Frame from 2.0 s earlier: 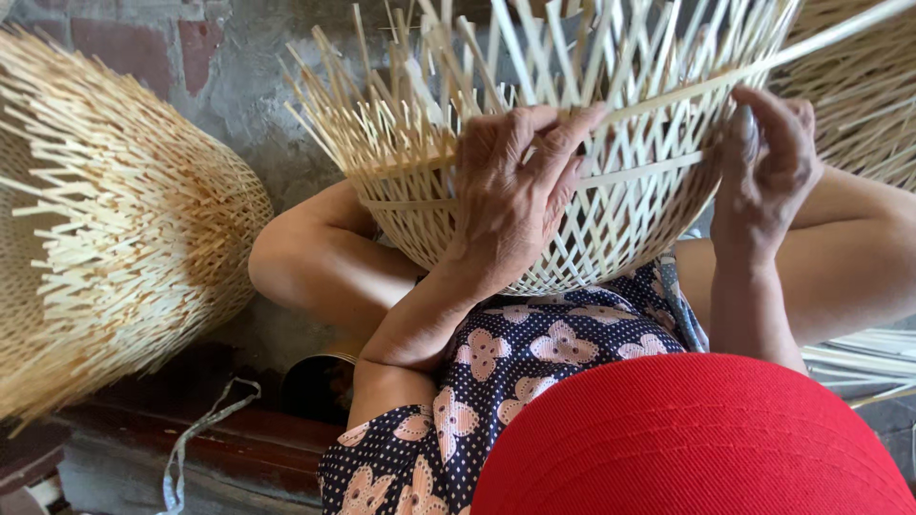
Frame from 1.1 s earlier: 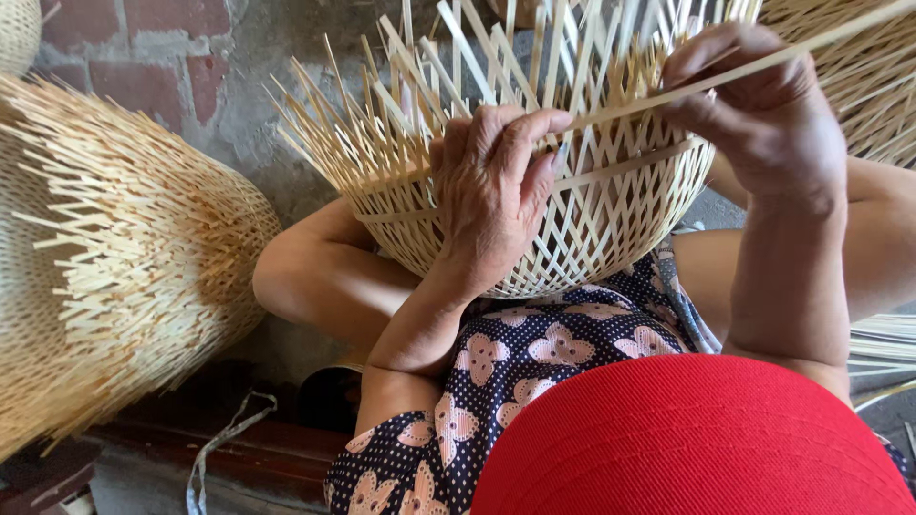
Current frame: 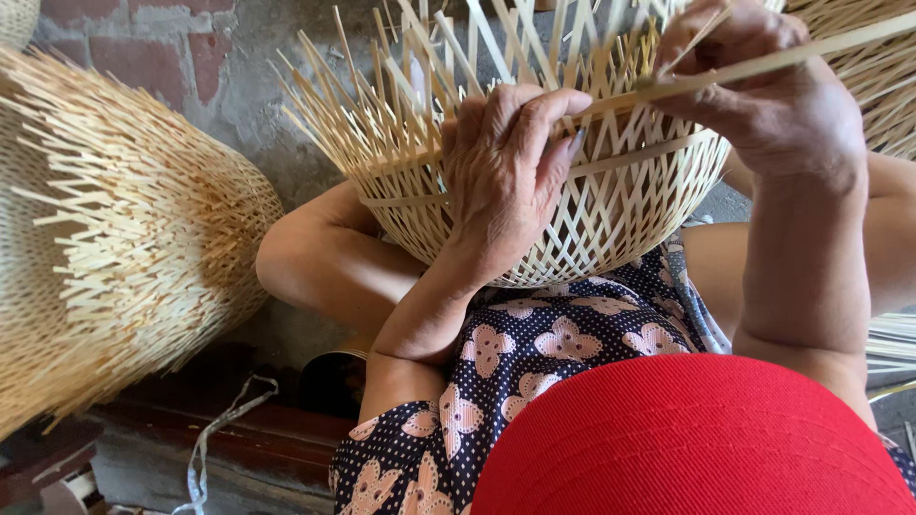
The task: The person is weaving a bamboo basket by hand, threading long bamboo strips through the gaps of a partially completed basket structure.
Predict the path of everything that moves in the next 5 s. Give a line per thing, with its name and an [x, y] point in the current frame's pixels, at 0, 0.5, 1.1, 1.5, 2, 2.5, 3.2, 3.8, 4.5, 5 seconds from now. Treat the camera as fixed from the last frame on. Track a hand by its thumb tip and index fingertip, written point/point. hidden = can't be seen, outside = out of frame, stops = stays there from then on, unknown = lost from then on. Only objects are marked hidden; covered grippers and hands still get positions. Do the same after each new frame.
partly woven bamboo basket: [547, 149] [530, 151] [525, 153] [525, 151] [541, 149] [541, 151] [528, 155] [515, 150] [508, 159] [512, 149]
long bamboo weaving strip: [708, 79] [700, 86] [699, 68] [661, 84] [670, 84] [666, 95] [658, 98] [666, 88] [661, 93] [686, 96]
left hand: [576, 136]/[575, 100] [590, 141]/[565, 113] [578, 126]/[564, 104] [594, 103]/[559, 78] [588, 107]/[547, 98] [605, 133]/[553, 112] [411, 123]/[393, 111] [491, 121]/[471, 110] [506, 110]/[451, 61] [582, 86]/[527, 15]
right hand: [648, 99]/[652, 71] [607, 121]/[611, 91] [635, 122]/[653, 100] [653, 91]/[671, 81] [649, 94]/[664, 80] [647, 105]/[658, 94] [659, 99]/[674, 97] [680, 90]/[698, 95] [674, 98]/[690, 100] [696, 89]/[711, 94]

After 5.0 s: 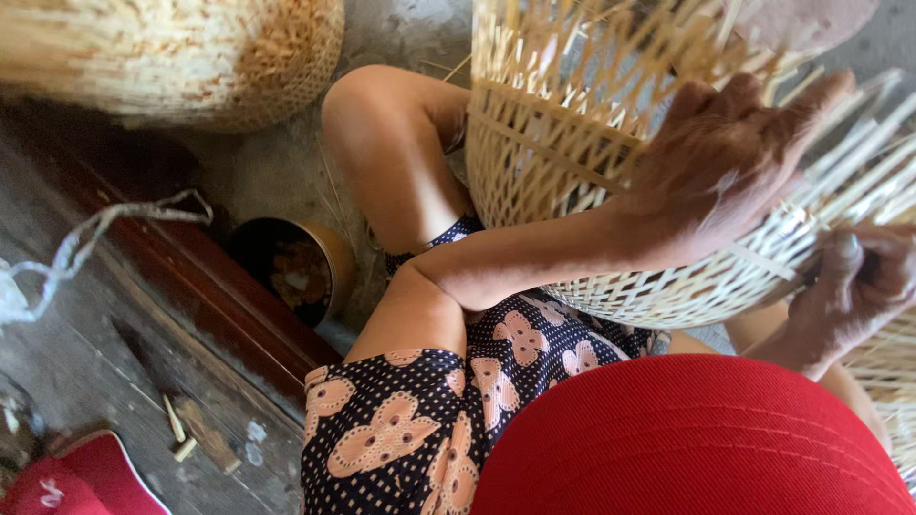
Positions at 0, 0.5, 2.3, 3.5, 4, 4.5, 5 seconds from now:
partly woven bamboo basket: [658, 179] [659, 187] [674, 195] [732, 200] [625, 192] [654, 202] [654, 209]
long bamboo weaving strip: [823, 236] [799, 229] [777, 218] [909, 236] [797, 242] [807, 224] [790, 228]
left hand: [794, 171]/[834, 81] [773, 160]/[808, 86] [797, 181]/[873, 101] [738, 255]/[824, 202] [494, 126]/[474, 99] [523, 87]/[514, 76] [654, 204]/[653, 127]
right hand: [842, 236]/[839, 247] [819, 225]/[817, 242] [789, 230]/[795, 230] [846, 266]/[828, 255] [782, 211]/[770, 198] [872, 248]/[844, 210] [887, 259]/[838, 229]

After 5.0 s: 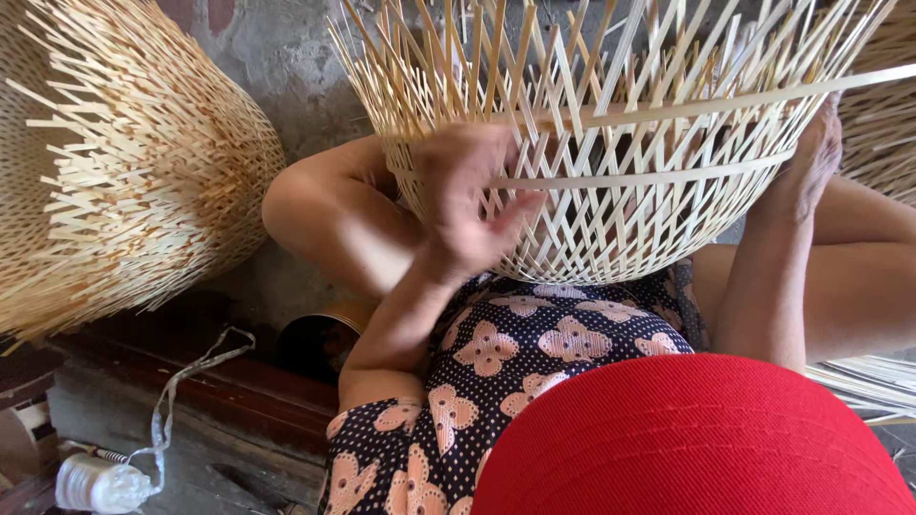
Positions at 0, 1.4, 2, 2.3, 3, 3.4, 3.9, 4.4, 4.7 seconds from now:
partly woven bamboo basket: [594, 146] [568, 158] [562, 157] [565, 159] [560, 155] [564, 156] [601, 155] [612, 154] [613, 154]
long bamboo weaving strip: [737, 100] [746, 122] [726, 132] [734, 152] [742, 134] [717, 124] [772, 117] [814, 101] [768, 104]
left hand: [531, 176]/[480, 117] [609, 171]/[607, 123] [609, 169]/[604, 123] [611, 166]/[598, 125] [611, 150]/[595, 127] [616, 141]/[588, 123] [620, 137]/[580, 85] [609, 130]/[620, 88] [612, 134]/[627, 88]
right hand: [850, 87]/[791, 76] [651, 136]/[665, 107] [641, 153]/[655, 127] [606, 145]/[636, 104] [646, 162]/[657, 168] [737, 124]/[750, 124] [723, 144]/[766, 123] [776, 125]/[791, 107] [730, 151]/[743, 109]

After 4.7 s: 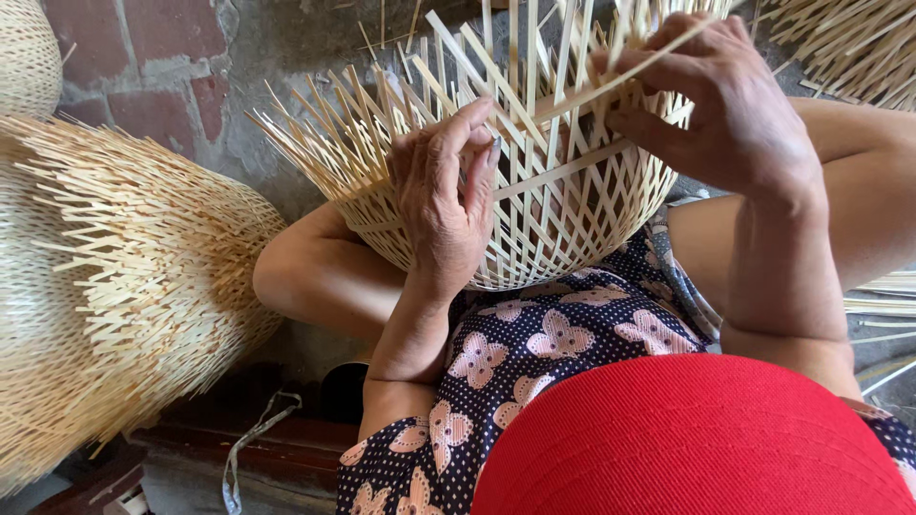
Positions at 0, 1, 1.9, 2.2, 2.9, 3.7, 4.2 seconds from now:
partly woven bamboo basket: [510, 160] [494, 164] [476, 167] [474, 166] [503, 162] stops
long bamboo weaving strip: [630, 74] [641, 65] [660, 102] [656, 81] [624, 90] [635, 89] [642, 83]
left hand: [498, 145]/[481, 108] [503, 144]/[484, 112] [498, 147]/[512, 122] [496, 146]/[512, 127] [547, 175]/[494, 118] [558, 215]/[494, 164] [535, 217]/[493, 164]
right hand: [628, 121]/[622, 81] [563, 124]/[570, 106] [677, 90]/[672, 90] [632, 106]/[636, 94] [640, 79]/[668, 77] [645, 77]/[676, 75] [655, 76]/[688, 78]

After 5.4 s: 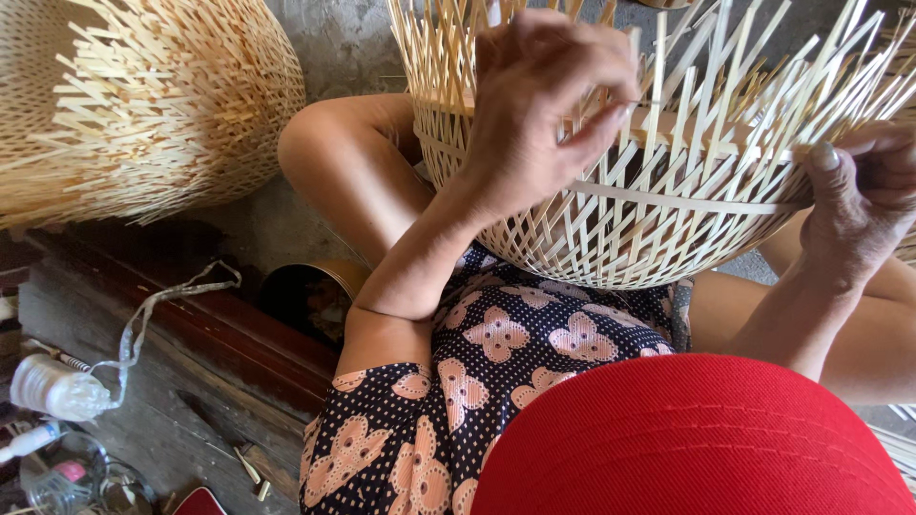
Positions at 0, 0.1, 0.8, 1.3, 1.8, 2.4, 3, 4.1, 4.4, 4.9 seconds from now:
partly woven bamboo basket: [623, 154] [620, 157] [626, 158] [639, 156] [649, 152] [658, 156] [659, 156] [654, 153] stops
long bamboo weaving strip: [794, 154] [796, 153] [783, 160] [788, 154] [787, 152] [783, 150] [775, 149] [781, 144] [775, 142] [793, 148]
left hand: [630, 105]/[619, 92] [635, 97]/[631, 78] [691, 108]/[679, 95] [746, 105]/[737, 71] [769, 104]/[771, 37] [779, 127]/[783, 100] [725, 113]/[810, 16] [765, 110]/outside [782, 128]/[794, 75] [709, 214]/[736, 115]
right hand: [819, 159]/[843, 165] [820, 158]/[843, 166] [805, 155]/[824, 173] [810, 153]/[830, 161] [809, 147]/[831, 160] [805, 146]/[821, 156] [798, 145]/[819, 151] [799, 143]/[817, 150] [790, 141]/[803, 155] [791, 146]/[807, 159]

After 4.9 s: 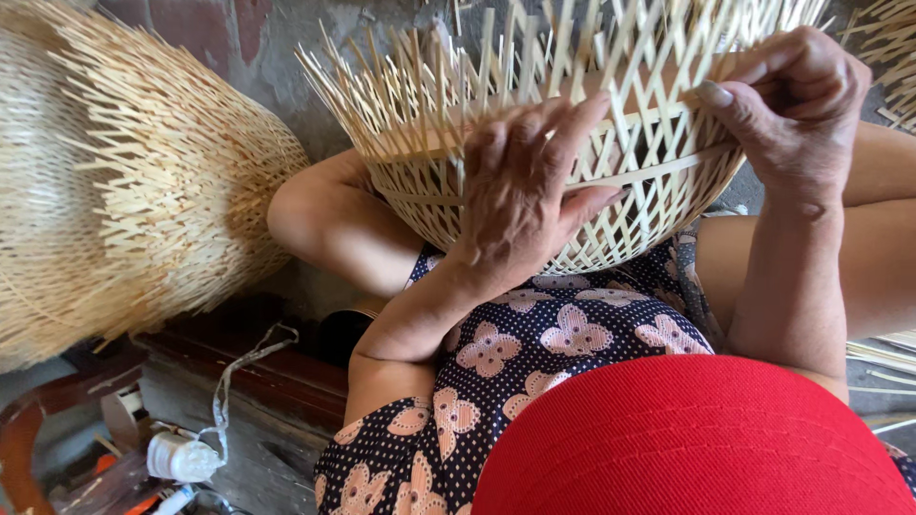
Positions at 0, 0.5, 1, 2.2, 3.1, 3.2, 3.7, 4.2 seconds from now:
partly woven bamboo basket: [558, 143] [554, 134] [560, 132] [558, 155] [526, 163] [526, 167] [512, 169] [510, 168]
long bamboo weaving strip: [698, 99] [758, 81] [774, 77] [721, 134] [714, 121] [714, 131] [677, 160] [642, 160]
left hand: [629, 189]/[592, 100] [629, 181]/[601, 103] [632, 170]/[615, 88] [348, 142]/[375, 114] [552, 174]/[542, 131] [553, 175]/[544, 135] [548, 174]/[534, 144] [544, 172]/[537, 149]
right hand: [713, 90]/[742, 95] [891, 87]/[881, 71] [821, 68]/[819, 7] [849, 70]/[814, 36] [716, 113]/[719, 91] [641, 149]/[650, 117] [625, 151]/[633, 97] [606, 166]/[610, 113]

